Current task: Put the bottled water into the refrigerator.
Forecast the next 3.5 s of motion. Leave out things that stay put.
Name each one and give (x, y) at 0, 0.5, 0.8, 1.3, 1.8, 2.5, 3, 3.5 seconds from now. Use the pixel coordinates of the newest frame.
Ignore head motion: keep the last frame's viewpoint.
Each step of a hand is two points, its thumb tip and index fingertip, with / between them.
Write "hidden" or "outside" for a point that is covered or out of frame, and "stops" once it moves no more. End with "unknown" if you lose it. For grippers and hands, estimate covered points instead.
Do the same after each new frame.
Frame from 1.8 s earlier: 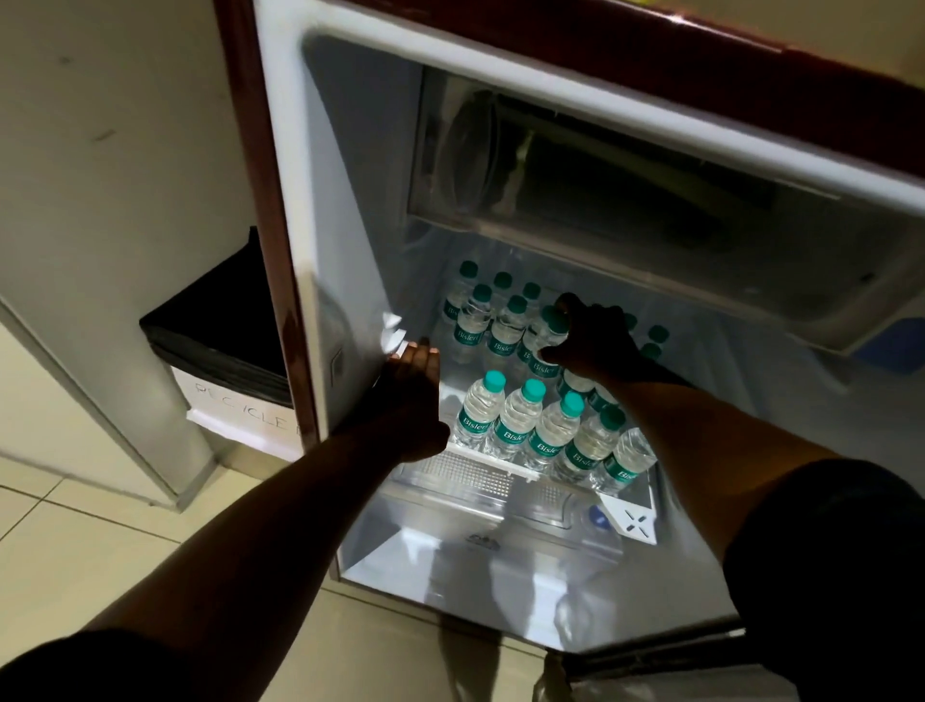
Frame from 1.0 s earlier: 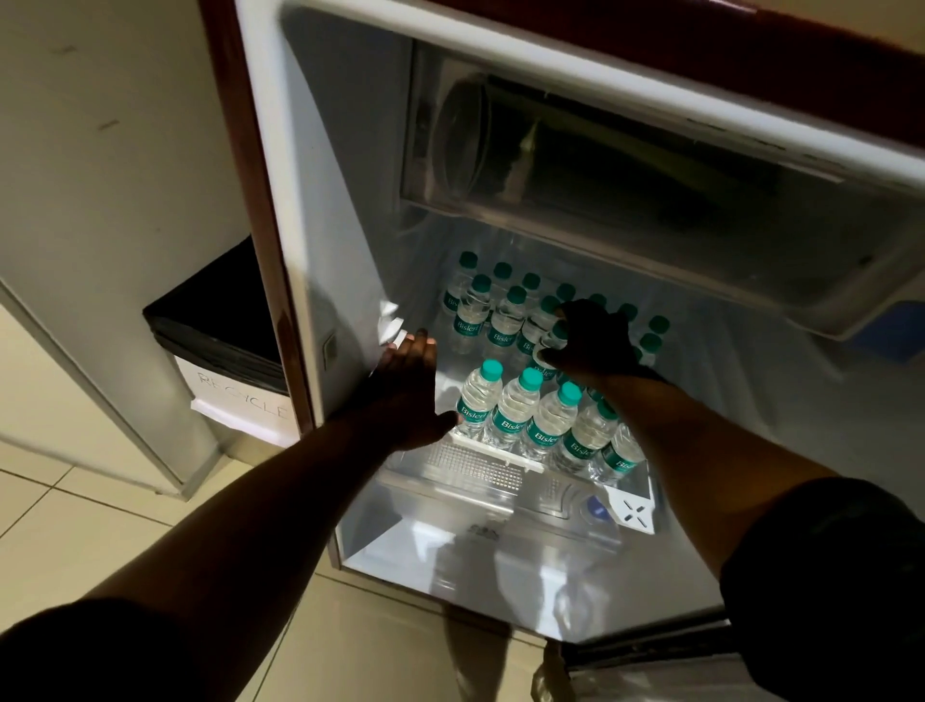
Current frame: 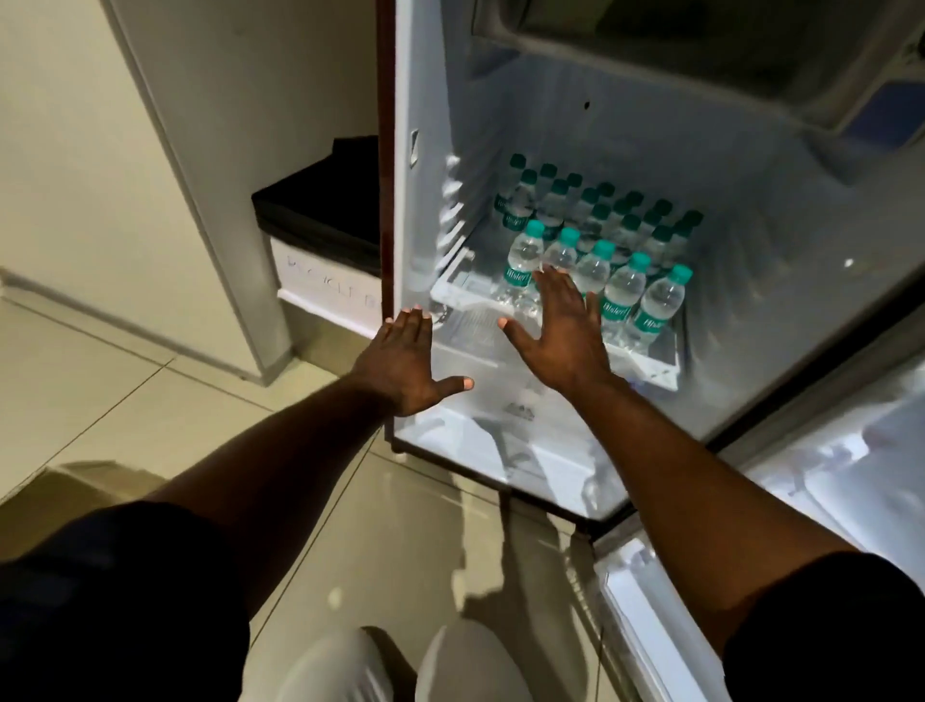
small water bottle with teal cap: hidden outside outside outside outside (128, 698) (226, 631) (336, 541)
left hand: (468, 382)/(421, 314) (382, 519)/(331, 443) (312, 597)/(252, 524) outside/(70, 669) outside/(50, 695) outside/(115, 671) (227, 617)/(225, 591) (332, 520)/(341, 493)
right hand: (502, 323)/(536, 277) (393, 495)/(426, 432) (318, 583)/(353, 504) outside/(227, 614) outside/(220, 625) (211, 681)/(220, 607) (272, 630)/(277, 561) (340, 553)/(343, 491)

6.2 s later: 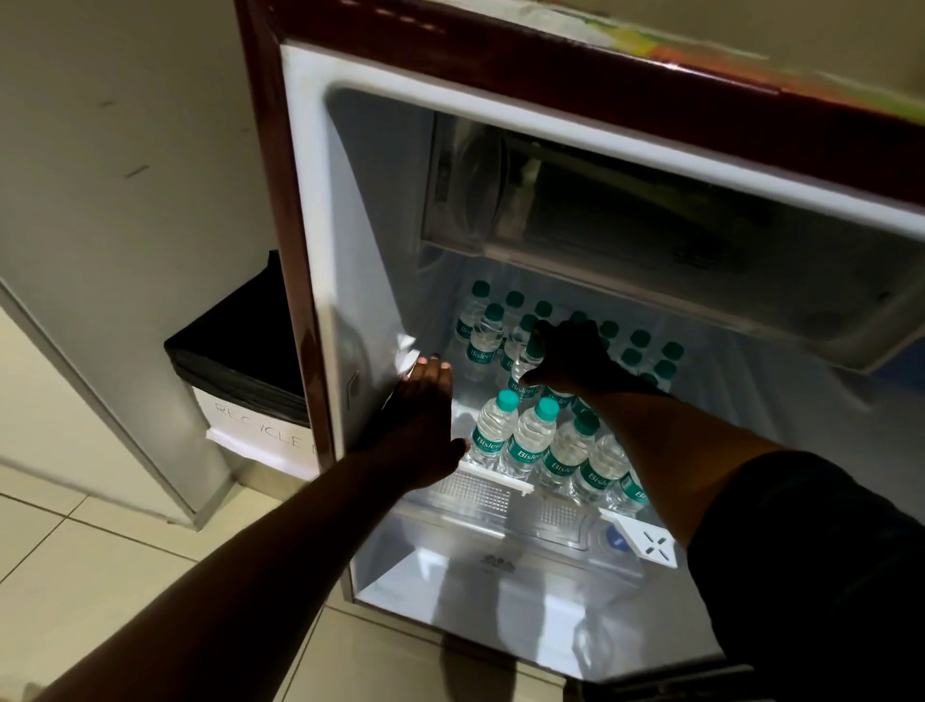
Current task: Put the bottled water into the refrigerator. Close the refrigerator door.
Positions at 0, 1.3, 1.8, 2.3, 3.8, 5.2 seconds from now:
right hand: (521, 377)/(540, 333) (529, 380)/(559, 323) (509, 567)/(552, 483) outside unknown

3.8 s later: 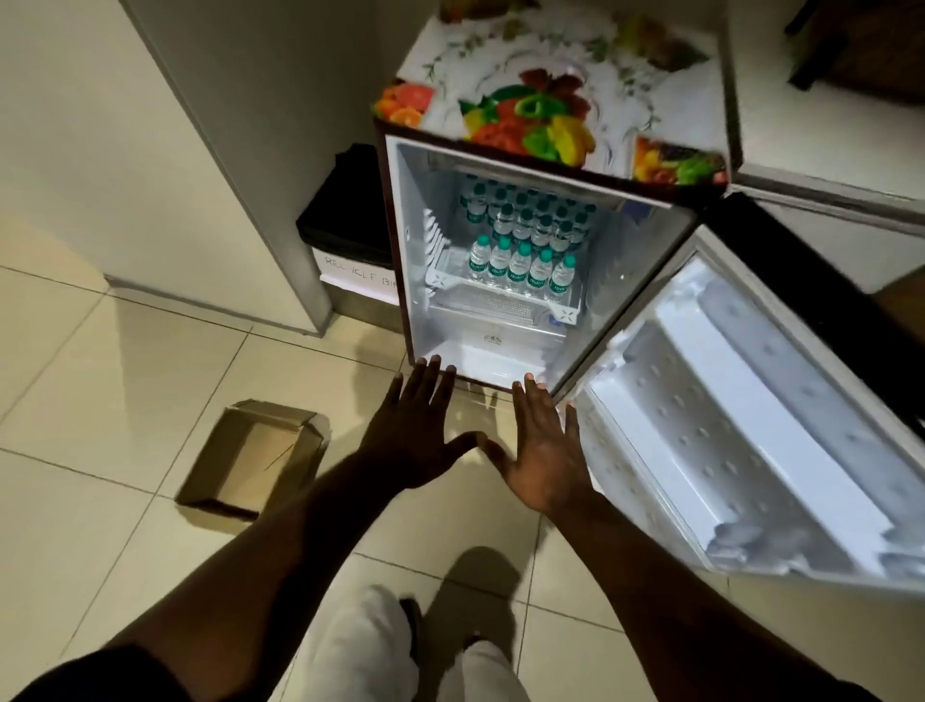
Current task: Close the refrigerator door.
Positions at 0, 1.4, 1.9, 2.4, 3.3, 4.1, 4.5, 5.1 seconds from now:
maroon refrigerator door: (752, 420) (776, 388) (748, 399) (636, 416) (473, 236) (515, 195) (520, 210) (527, 312)
left hand: (480, 427)/(445, 356) (474, 189)/(465, 115) unknown
right hand: (483, 432)/(520, 379) (705, 283)/(794, 276) (679, 295)/(769, 277) (638, 296)/(704, 268) (513, 206)/(550, 174) (505, 159)/(539, 130) (504, 159)/(539, 129) (469, 209)/(511, 171)

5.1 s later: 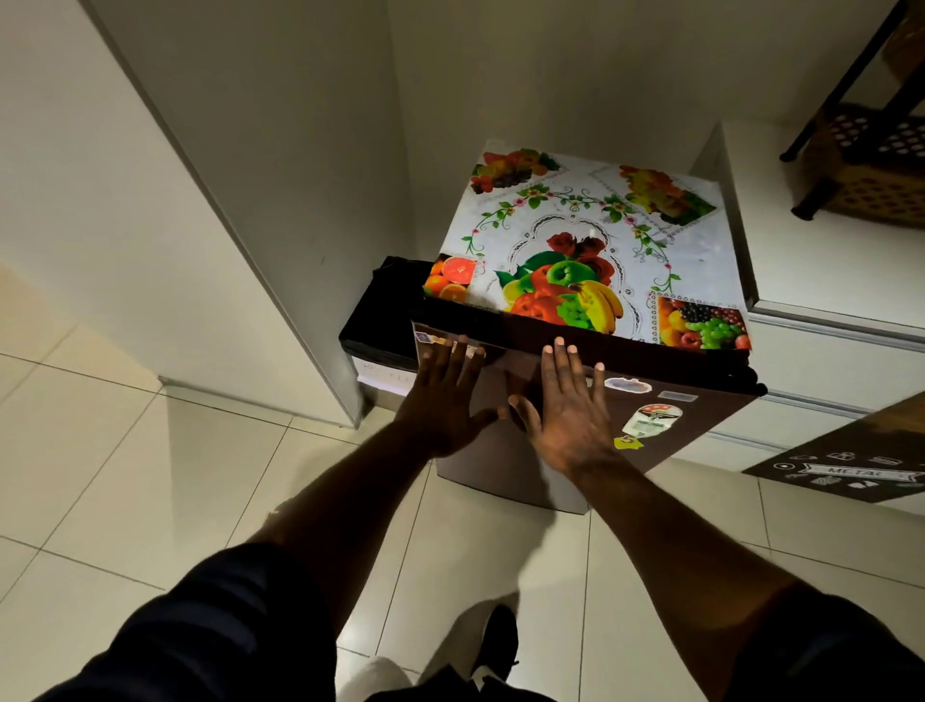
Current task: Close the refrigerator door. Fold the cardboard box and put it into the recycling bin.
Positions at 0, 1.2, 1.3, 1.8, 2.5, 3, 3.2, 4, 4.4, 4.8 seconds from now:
brown cardboard box: (319, 557) (319, 557) (319, 557) (319, 557) (319, 557) (326, 560) (330, 558) (328, 574) (340, 571) (342, 575)
left hand: (502, 406)/(476, 346) (196, 602)/(201, 539) (194, 606)/(197, 548) (204, 630)/(205, 584) (242, 624)/(235, 584) (240, 628)/(231, 588) (239, 630)/(237, 603) (224, 627)/(218, 601) (248, 629)/(241, 581) (244, 631)/(241, 600)
right hand: (519, 393)/(552, 349) (235, 581)/(281, 525) (231, 585)/(275, 529) (234, 612)/(271, 570) (272, 611)/(283, 578) (287, 606)/(284, 579) (279, 597)/(277, 583) (302, 596)/(298, 589) (311, 594)/(305, 585) (314, 597)/(311, 587)

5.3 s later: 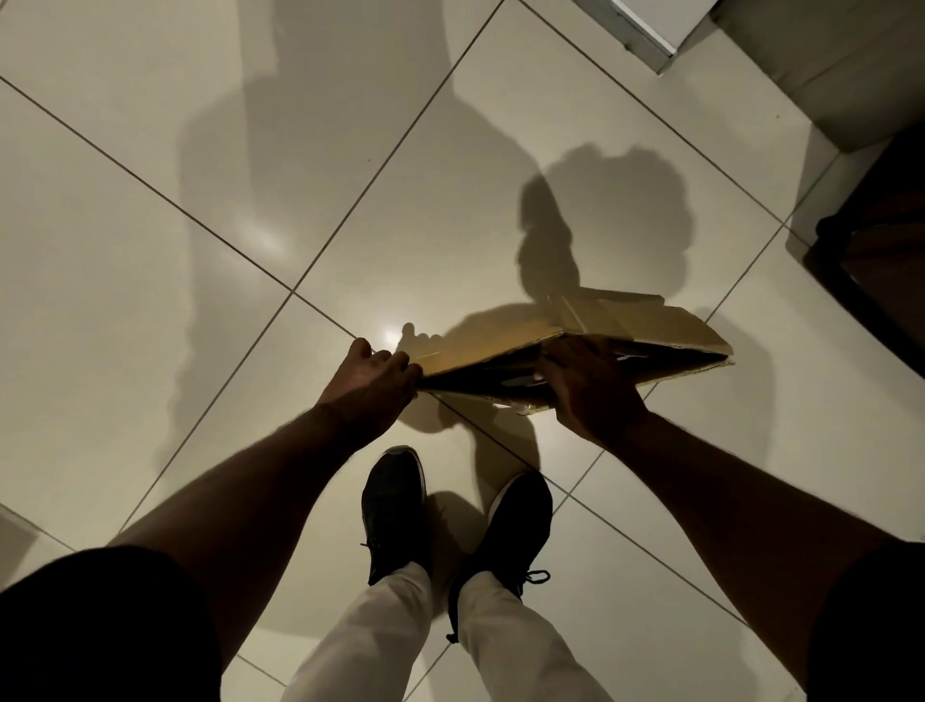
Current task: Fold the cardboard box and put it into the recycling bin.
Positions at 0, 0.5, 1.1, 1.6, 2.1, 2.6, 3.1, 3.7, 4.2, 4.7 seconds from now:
brown cardboard box: (571, 355) (558, 359) (628, 359) hidden hidden hidden hidden hidden hidden hidden
left hand: (414, 385)/(408, 377) (399, 390)/(396, 386) (342, 399)/(338, 394) unknown
right hand: (558, 388)/(547, 371) (626, 371)/(625, 355) (737, 363)/(721, 355) unknown

